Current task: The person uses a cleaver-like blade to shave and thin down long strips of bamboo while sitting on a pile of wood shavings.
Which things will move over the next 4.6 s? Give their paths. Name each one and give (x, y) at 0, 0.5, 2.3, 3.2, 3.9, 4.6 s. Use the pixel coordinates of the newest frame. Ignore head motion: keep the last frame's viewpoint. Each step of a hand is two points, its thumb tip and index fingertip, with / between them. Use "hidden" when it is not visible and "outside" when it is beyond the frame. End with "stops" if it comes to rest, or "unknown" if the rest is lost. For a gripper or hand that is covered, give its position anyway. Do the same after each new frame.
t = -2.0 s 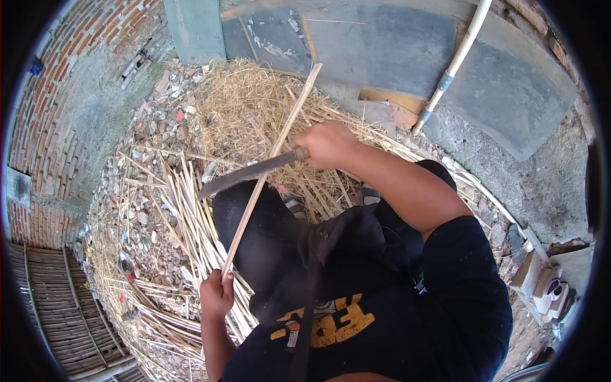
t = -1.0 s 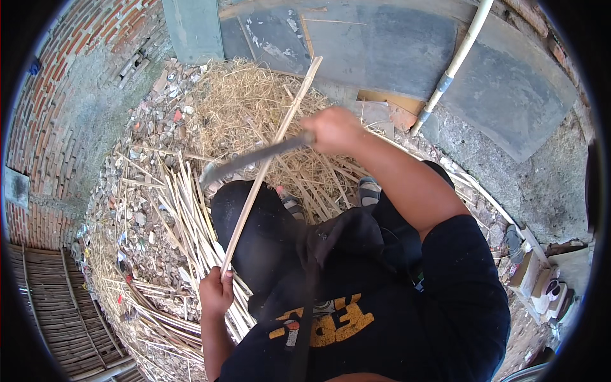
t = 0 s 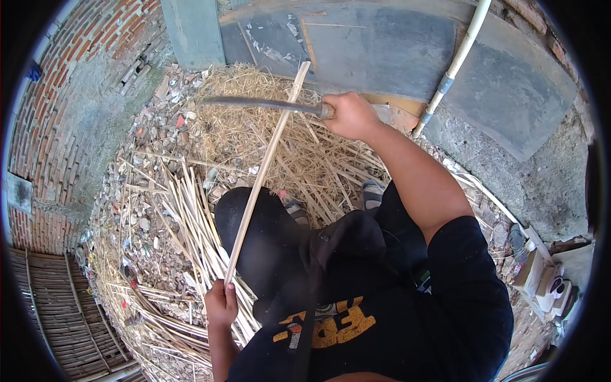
long cleaver-like blade: (273, 104) (266, 140) (281, 97) (272, 110) (258, 175) (271, 125)
long pale bamboo strip: (263, 171) (264, 171) (265, 174) (260, 171) (258, 157) (278, 160)
left hand: (230, 282)/(229, 292) (233, 283)/(227, 289) (230, 281)/(223, 289) (236, 283)/(230, 283) (238, 267)/(237, 276) (246, 254)/(240, 263)
right hand: (327, 121)/(322, 105) (320, 140)/(316, 134) (334, 116)/(328, 104) (327, 122)/(322, 112) (317, 159)/(306, 152) (322, 140)/(318, 135)

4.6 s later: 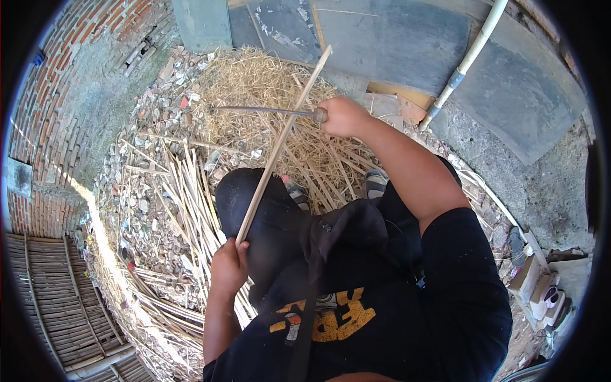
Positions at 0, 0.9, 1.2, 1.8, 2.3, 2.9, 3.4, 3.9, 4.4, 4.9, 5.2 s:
long cleaver-like blade: (273, 110) (313, 71) (263, 145) (297, 84) (316, 60) (297, 74) (327, 68) (334, 42) (339, 48) (288, 83) (286, 98)
long pale bamboo strip: (280, 145) (272, 165) (268, 159) (270, 154) (272, 160) (260, 154) (264, 164) (261, 148) (238, 73) (316, 44) (316, 49)
left hand: (245, 240)/(238, 250) (225, 269)/(221, 276) (230, 266)/(226, 273) (230, 260)/(224, 263) (225, 263)/(219, 266) (227, 266)/(224, 273) (223, 276)/(221, 279) (223, 261)/(222, 267) (214, 195)/(204, 191) (286, 185)/(278, 182) (287, 189)/(281, 188)
right hand: (325, 127)/(321, 121) (353, 98)/(353, 92) (322, 135)/(317, 128) (342, 107)/(340, 102) (354, 88)/(351, 79) (348, 96)/(340, 84) (361, 94)/(362, 84) (357, 83)/(364, 76) (368, 94)/(375, 83) (330, 108)/(331, 98) (322, 120)/(321, 109)

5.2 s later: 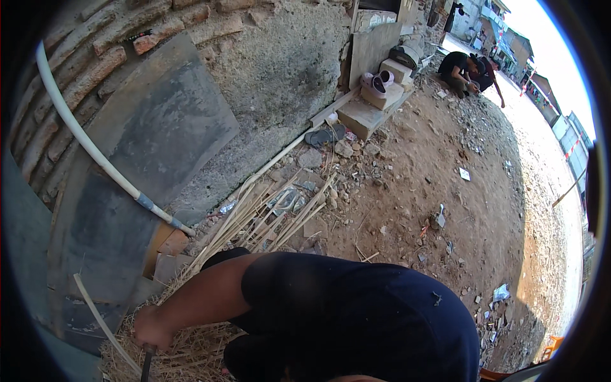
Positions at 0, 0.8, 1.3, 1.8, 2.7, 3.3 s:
long cleaver-like blade: (146, 367) outside (149, 370) (132, 345) outside outside
long pale bamboo strip: (107, 332) outside outside outside (188, 381) outside
right hand: (165, 346)/(157, 342) (191, 360)/(184, 363) (168, 342)/(164, 342) (154, 326)/(147, 319) (178, 354)/(169, 360) (171, 356)/(160, 359)

